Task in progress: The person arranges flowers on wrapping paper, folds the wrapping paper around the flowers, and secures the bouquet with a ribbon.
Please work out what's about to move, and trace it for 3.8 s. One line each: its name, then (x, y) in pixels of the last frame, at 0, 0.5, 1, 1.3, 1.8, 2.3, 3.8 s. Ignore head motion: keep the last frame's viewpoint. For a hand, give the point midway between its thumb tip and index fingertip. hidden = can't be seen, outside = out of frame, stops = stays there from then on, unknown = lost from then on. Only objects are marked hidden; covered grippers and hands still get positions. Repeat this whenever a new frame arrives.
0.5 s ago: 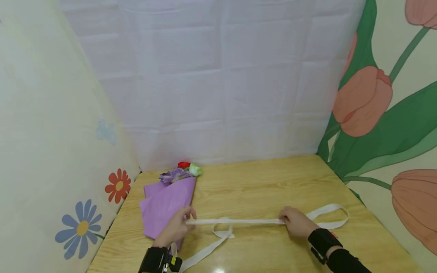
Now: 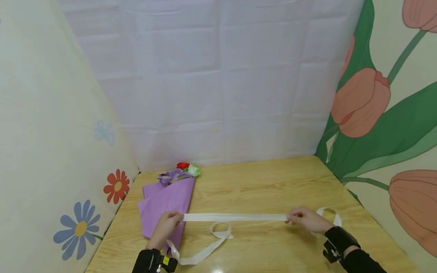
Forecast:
left hand: (175, 221) (161, 223) (164, 230) (161, 227) (155, 224) (159, 230) unknown
right hand: (283, 220) (310, 209) (309, 215) (300, 206) (222, 207) (179, 215) unknown

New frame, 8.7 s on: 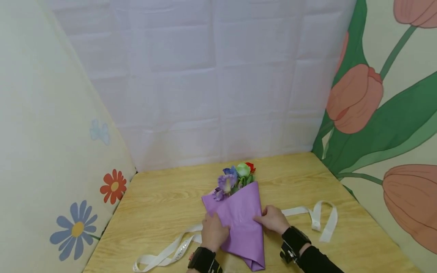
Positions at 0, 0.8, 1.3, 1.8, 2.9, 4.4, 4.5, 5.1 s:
white ribbon: (288, 212) (288, 212) (288, 212) (288, 212) (263, 216) (251, 200) (249, 202) (252, 215)
flower bouquet in purple wrapping paper: (239, 211) (240, 207) (240, 201) (238, 210) stops
left hand: (217, 224) (222, 213) (233, 202) (230, 211) (197, 227) (239, 198) (238, 196) (241, 199)
right hand: (252, 220) (238, 218) (233, 212) (241, 222) (272, 218) (249, 199) (248, 201) (237, 190)

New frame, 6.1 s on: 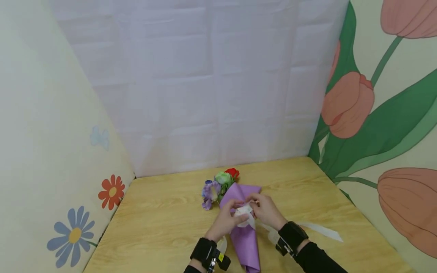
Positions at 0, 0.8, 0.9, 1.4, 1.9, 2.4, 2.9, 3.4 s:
white ribbon: (244, 215) (244, 223) (244, 221) (241, 225) (243, 226) (244, 223) (246, 225) (248, 226)
left hand: (240, 211) (220, 223) (218, 221) (208, 222) (215, 228) (201, 216) (199, 222) (187, 223)
right hand: (242, 205) (251, 219) (254, 216) (269, 210) (268, 209) (279, 201) (295, 206) (301, 203)

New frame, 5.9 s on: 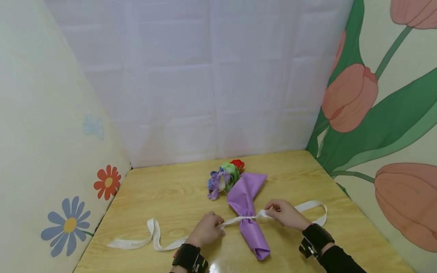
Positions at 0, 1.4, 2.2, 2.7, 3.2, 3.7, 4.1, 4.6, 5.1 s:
white ribbon: (247, 218) (237, 217) (236, 217) (237, 216) (237, 207) (235, 207) (236, 204) (237, 205) (235, 207)
right hand: (261, 214) (284, 217) (292, 207) (271, 188) (238, 182) (224, 193) (231, 186) (237, 182) (241, 181)

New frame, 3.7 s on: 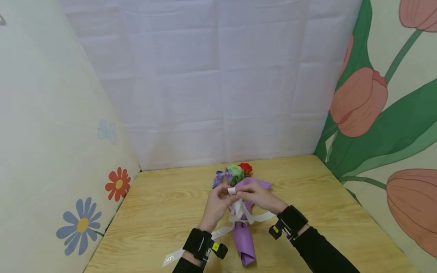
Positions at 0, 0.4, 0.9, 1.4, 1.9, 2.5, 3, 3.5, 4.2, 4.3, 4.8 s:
white ribbon: (240, 211) (242, 208) (243, 208) (240, 211) (241, 211) (245, 213) (245, 217) (240, 219) (242, 217) (242, 218) (241, 221)
left hand: (230, 193) (231, 199) (230, 204) (224, 206) (218, 204) (245, 234) (232, 201) (225, 199) (207, 201) (206, 201) (199, 203)
right hand: (229, 196) (236, 189) (242, 185) (247, 184) (247, 183) (243, 183) (237, 191) (242, 227) (264, 214) (265, 217) (284, 238)

